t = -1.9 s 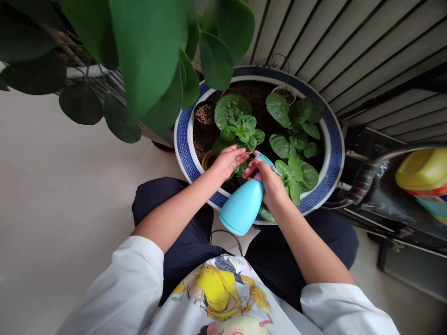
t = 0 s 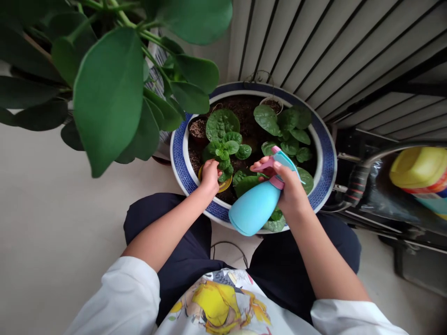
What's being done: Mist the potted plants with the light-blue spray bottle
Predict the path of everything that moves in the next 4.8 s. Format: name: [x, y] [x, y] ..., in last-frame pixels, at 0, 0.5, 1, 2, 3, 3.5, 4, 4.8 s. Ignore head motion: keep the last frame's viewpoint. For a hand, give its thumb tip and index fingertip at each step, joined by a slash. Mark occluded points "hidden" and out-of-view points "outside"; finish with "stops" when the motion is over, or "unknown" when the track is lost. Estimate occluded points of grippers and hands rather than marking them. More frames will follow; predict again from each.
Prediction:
light-blue spray bottle: [258, 203] [258, 208] [253, 205] [371, 195] [361, 213] [329, 221] [240, 230] [235, 215]
left hand: [218, 163]/[218, 161] [215, 161]/[216, 156] [214, 162]/[218, 157] [219, 157]/[221, 155] [247, 141]/[249, 136] [234, 151]/[241, 139] [242, 153]/[245, 145] [237, 145]/[237, 146]
right hand: [272, 162]/[269, 151] [270, 159]/[267, 156] [265, 160]/[266, 157] outside/[423, 134] outside [388, 178]/[371, 162] [246, 186]/[236, 183] [251, 176]/[247, 179]

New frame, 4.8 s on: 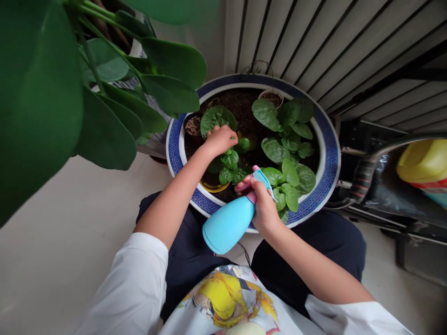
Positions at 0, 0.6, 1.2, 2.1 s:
light-blue spray bottle: [234, 219] [241, 212] [242, 212] [236, 205]
left hand: [236, 142]/[236, 144] [234, 145]/[236, 144] [244, 155]/[242, 151] [241, 150]/[246, 148]
right hand: [250, 177]/[246, 180] [259, 169]/[253, 174] [258, 169]/[251, 177] [249, 161]/[248, 163]

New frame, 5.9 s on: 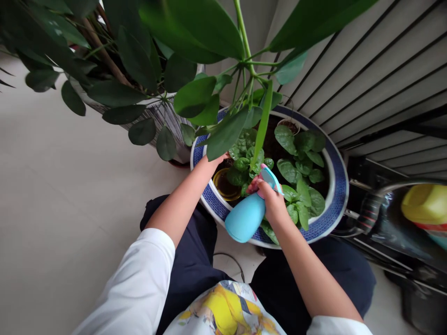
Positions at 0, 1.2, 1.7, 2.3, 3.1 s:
light-blue spray bottle: [249, 212] [259, 193] [258, 193] [259, 192] [267, 214]
right hand: [257, 179]/[255, 180] [254, 160]/[252, 151] [251, 158]/[251, 150] [251, 157]/[250, 149] [262, 174]/[260, 161]

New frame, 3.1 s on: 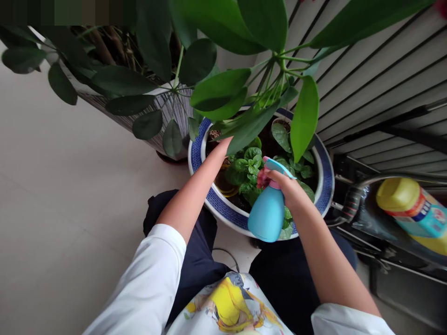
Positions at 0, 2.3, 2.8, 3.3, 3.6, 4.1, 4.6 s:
light-blue spray bottle: [268, 208] hidden [349, 296] [366, 314] [262, 269] [250, 261] [245, 260]

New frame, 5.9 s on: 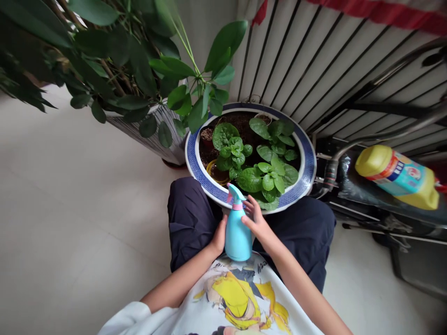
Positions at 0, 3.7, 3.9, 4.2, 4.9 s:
light-blue spray bottle: [237, 230] [208, 177] stops
right hand: [241, 217]/[247, 197] [204, 185]/[213, 170] [204, 185]/[213, 170] [205, 184]/[214, 171] [205, 187]/[218, 172]

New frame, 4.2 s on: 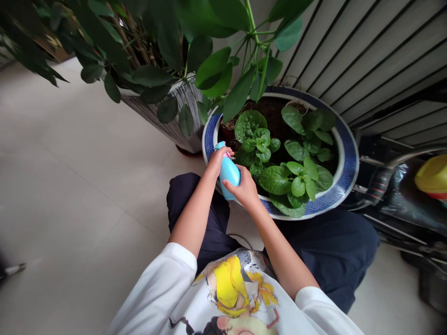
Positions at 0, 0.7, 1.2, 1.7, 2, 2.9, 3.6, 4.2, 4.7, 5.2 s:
light-blue spray bottle: [229, 172] [230, 174] [233, 174] [231, 173] [231, 173] [232, 172] [233, 172] [286, 165] [295, 177] [272, 190]
left hand: [230, 148]/[228, 144] [238, 147]/[239, 149] [241, 147]/[242, 149] [237, 147]/[237, 150] [236, 148]/[237, 145] [238, 148]/[237, 143] [239, 147]/[235, 138] [265, 184]/[271, 158] [274, 199]/[277, 167] [231, 140]/[233, 141]
right hand: [224, 181]/[234, 166] [223, 185]/[239, 169] [226, 184]/[241, 169] [225, 183]/[239, 167] [226, 184]/[240, 168] [226, 184]/[241, 167] [227, 184]/[241, 167] [278, 174]/[292, 159] [323, 157]/[332, 140] [292, 165]/[293, 147]

